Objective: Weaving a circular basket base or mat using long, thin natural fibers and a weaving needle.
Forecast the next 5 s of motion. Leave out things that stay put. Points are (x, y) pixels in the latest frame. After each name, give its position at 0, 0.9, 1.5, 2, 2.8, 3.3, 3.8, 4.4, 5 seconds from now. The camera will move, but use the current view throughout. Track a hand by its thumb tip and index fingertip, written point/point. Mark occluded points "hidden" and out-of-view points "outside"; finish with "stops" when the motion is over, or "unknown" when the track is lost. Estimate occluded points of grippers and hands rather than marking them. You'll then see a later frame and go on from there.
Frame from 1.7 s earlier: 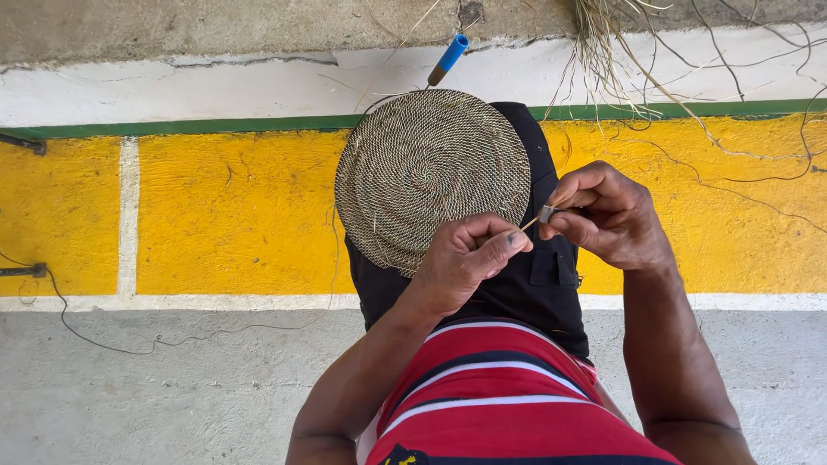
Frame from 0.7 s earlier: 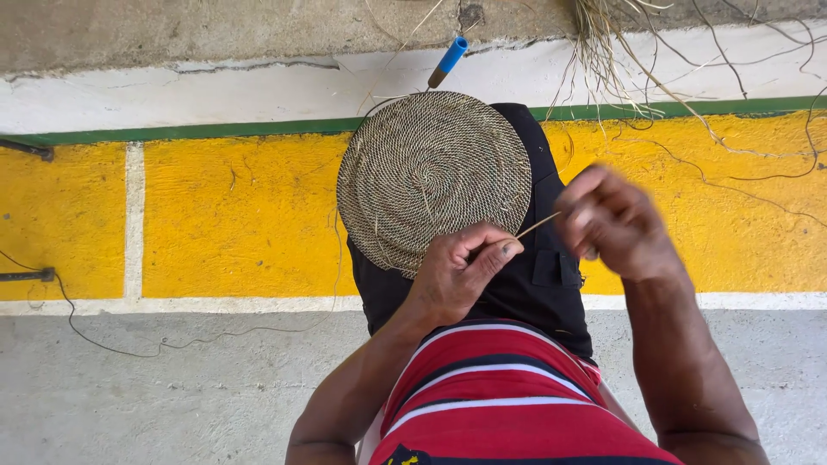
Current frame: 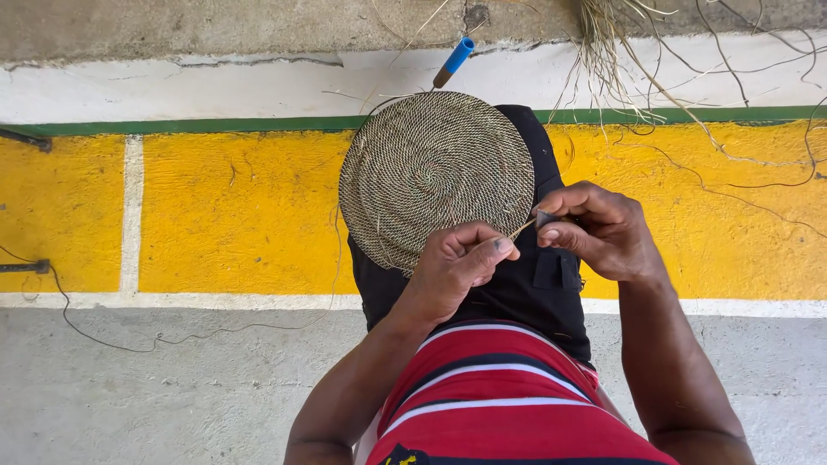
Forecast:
round woven fiber mat: (437, 182) (437, 182) (437, 182) (437, 182) (437, 182) (437, 182) (437, 182) (444, 158) (500, 189)
small wooden-handled knife: (545, 221) (537, 249) (524, 196) (520, 196) (496, 24) outside stops
blue-handled weaving awl: (452, 65) (452, 65) (452, 65) (452, 65) (452, 65) (452, 65) (452, 65) (537, 59) (583, 219)
long pale fiber strand: (522, 229) (508, 233) (497, 218) (490, 221) (423, 181) (489, 166) (534, 181) (669, 131) (619, 182)
left hand: (504, 242)/(513, 257) (506, 237)/(506, 242) (496, 228)/(492, 213) (491, 229)/(486, 211) (413, 202)/(419, 180) (460, 170)/(472, 151) (317, 91)/(310, 86) (438, 36)/(426, 53) (527, 157)/(529, 138)
right hand: (550, 232)/(546, 206) (527, 230)/(519, 220) (524, 209)/(525, 186) (524, 207)/(518, 191) (509, 28)/(499, 27) (515, 149)/(505, 165) (560, 162)/(556, 155) (651, 147)/(652, 142) (604, 198)/(595, 194)

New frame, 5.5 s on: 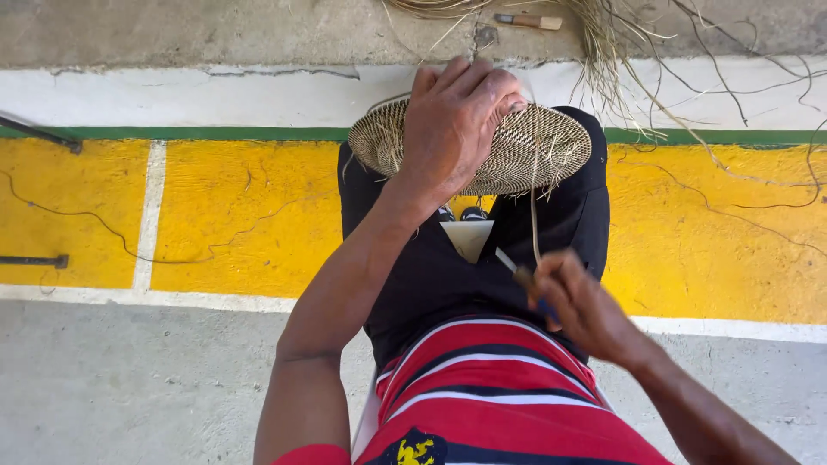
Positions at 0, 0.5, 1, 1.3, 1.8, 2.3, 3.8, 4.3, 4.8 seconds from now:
round woven fiber mat: (488, 151) (488, 164) (489, 160) (485, 167) (475, 181) (476, 161) (493, 145) (494, 149) (484, 153)
blue-handled weaving awl: (530, 284) (525, 312) stops
long pale fiber strand: (535, 226) (723, 136) (623, 89) (597, 125) (517, 248) (501, 268) hidden hidden hidden
left hand: (515, 102)/(513, 90) (527, 118)/(524, 112) (518, 119)/(520, 111) (504, 141)/(503, 130) (492, 200)/(481, 186) (488, 136)/(489, 118) (513, 114)/(514, 109) (509, 122)/(521, 108) (518, 117)/(516, 109)
right hand: (543, 278)/(544, 274) (580, 152)/(600, 148) (535, 136)/(552, 129) (526, 150)/(540, 141) (516, 189)/(531, 179) (530, 130)/(531, 127) unknown

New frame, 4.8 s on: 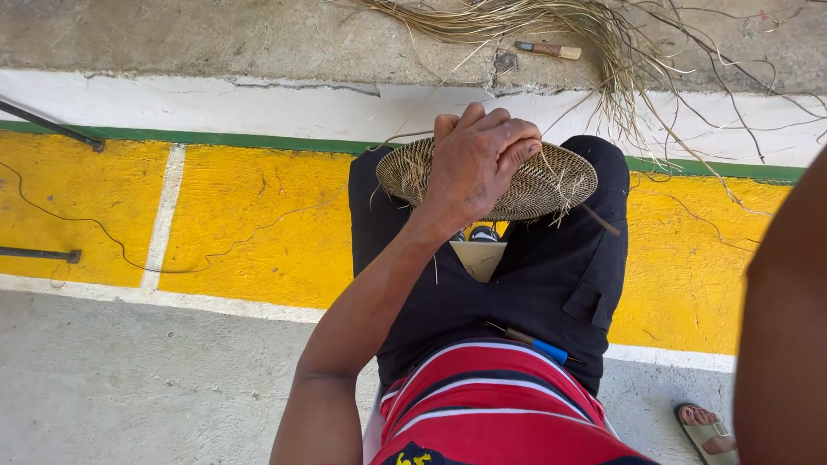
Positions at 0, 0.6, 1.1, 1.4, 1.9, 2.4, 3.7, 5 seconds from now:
long pale fiber strand: hidden (582, 149) (564, 151) (558, 148) (539, 227) (549, 178) (569, 144) (598, 165)
left hand: (541, 153)/(539, 144) (538, 173)/(537, 145) (536, 176)/(542, 134) (528, 161)/(523, 144) (530, 174)/(521, 156) (535, 165)/(524, 151) (537, 163)/(534, 147) (532, 157)/(554, 144)

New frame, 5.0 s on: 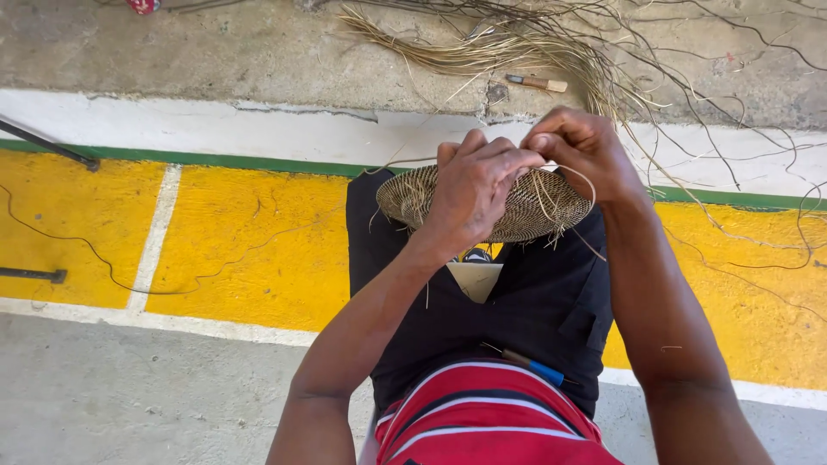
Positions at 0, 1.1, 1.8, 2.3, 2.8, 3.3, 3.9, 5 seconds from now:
long pale fiber strand: (584, 183) (686, 238) (626, 270) (540, 124) (586, 189) (540, 125) (565, 158) (555, 272)
left hand: (524, 175)/(544, 163) (523, 160)/(533, 149) (533, 152)/(526, 162) (529, 145)/(528, 158) (508, 171)/(532, 154) (507, 173)/(530, 154) (506, 175)/(527, 156) (518, 195)/(515, 181)
right hand: (541, 129)/(533, 137) (641, 14)/(625, 37) (538, 176)/(527, 174) (664, 201)/(667, 187) (549, 175)/(560, 175) (533, 177)/(540, 169) (527, 180)/(535, 173) (537, 181)/(522, 172)

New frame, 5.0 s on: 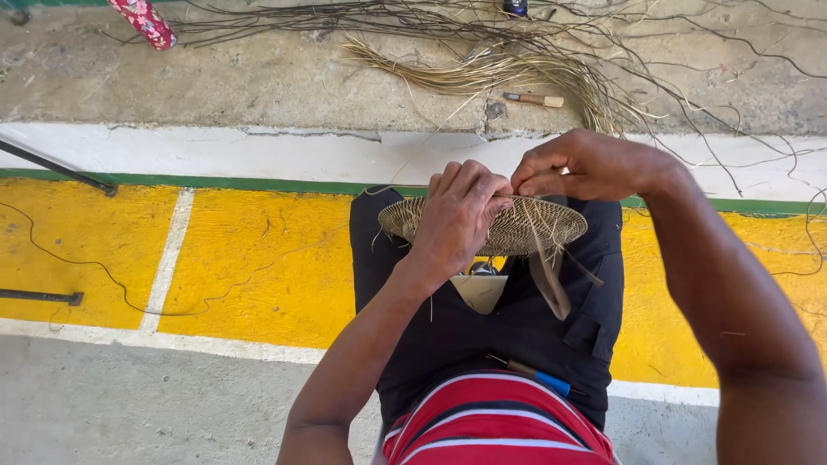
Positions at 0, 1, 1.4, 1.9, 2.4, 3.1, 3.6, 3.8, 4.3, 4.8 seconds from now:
long pale fiber strand: (549, 278) (526, 268) (529, 259) (562, 175) (527, 141) (539, 145) (526, 147) (521, 148) (587, 238) (500, 134)
left hand: (509, 203)/(505, 190) (507, 195)/(509, 186) (505, 205)/(533, 185) (508, 197)/(533, 179) (508, 203)/(536, 187) (518, 203)/(544, 189) (507, 181)/(519, 167) (510, 176)/(519, 172) (526, 184)/(520, 179) (514, 173)/(510, 178)
right hand: (527, 189)/(513, 181) (546, 192)/(535, 187) (530, 178)/(523, 175) (545, 126)/(530, 128) (541, 17)/(536, 22) (561, 7)/(547, 46) unknown

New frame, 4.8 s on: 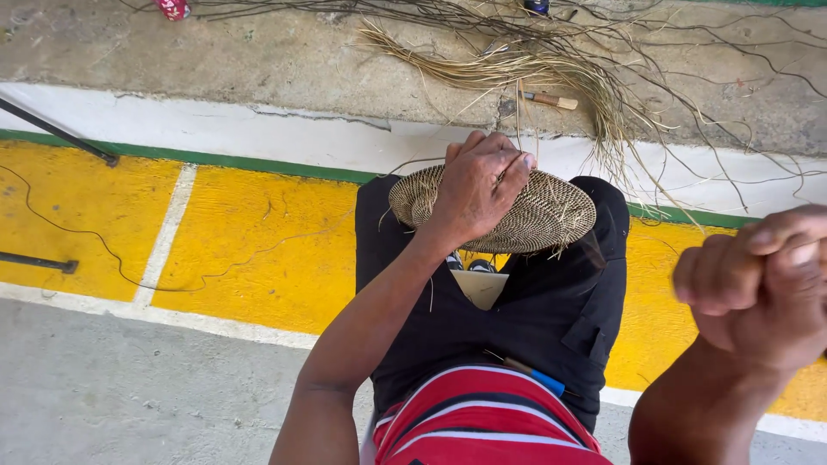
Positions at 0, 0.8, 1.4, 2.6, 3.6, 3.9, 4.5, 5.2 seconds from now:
long pale fiber strand: (519, 123) (576, 182) (529, 129) (573, 184) (551, 151) (557, 164) (539, 256) (543, 159)
left hand: (529, 165)/(523, 171) (531, 168)/(522, 180) (525, 201)/(534, 177) (529, 198)/(531, 185) (521, 204)/(531, 177) (516, 200)/(533, 178) (514, 219)/(548, 188) (522, 207)/(546, 191)
right hand: (783, 234)/(742, 234) (648, 202)/(622, 220) (592, 198)/(601, 196) (534, 209)/(550, 188) (535, 196)/(550, 189) (532, 205)/(546, 194) (546, 212)/(538, 205) (554, 121)/(548, 132)

